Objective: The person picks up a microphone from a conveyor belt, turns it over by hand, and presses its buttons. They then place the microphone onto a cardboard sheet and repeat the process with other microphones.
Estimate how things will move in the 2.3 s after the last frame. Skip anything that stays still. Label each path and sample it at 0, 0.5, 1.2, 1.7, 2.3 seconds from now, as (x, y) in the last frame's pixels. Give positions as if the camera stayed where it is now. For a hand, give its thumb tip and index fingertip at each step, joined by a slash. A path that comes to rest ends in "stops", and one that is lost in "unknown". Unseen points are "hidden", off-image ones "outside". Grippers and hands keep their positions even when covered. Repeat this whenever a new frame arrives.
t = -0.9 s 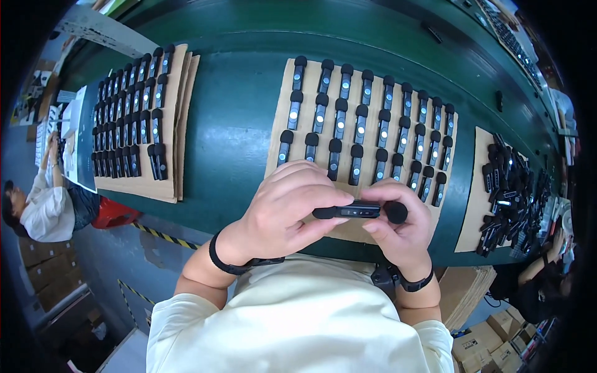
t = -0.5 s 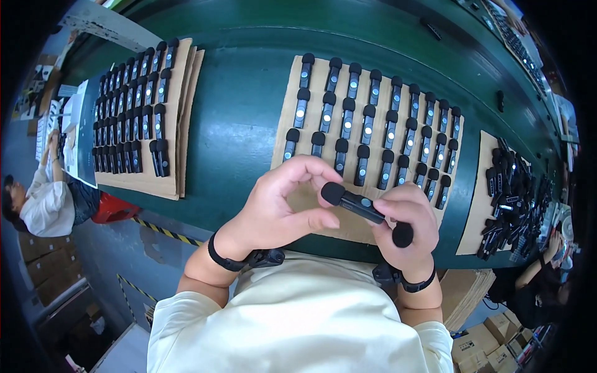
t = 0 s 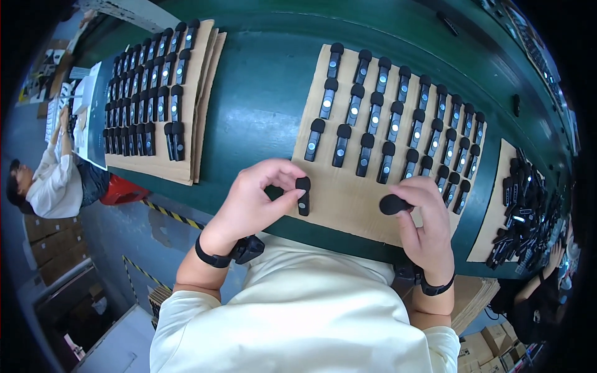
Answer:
black microphone with foam head: (396, 204) (397, 202) (369, 202) (369, 205) (371, 207)
left hand: (299, 194)/(301, 175) (301, 178)/(300, 164) (354, 213)/(362, 187) (354, 211)/(365, 189) (361, 215)/(367, 189)
right hand: (397, 208)/(401, 193) (391, 212)/(403, 195) (366, 212)/(377, 193) (366, 211)/(381, 193) (380, 218)/(389, 194)

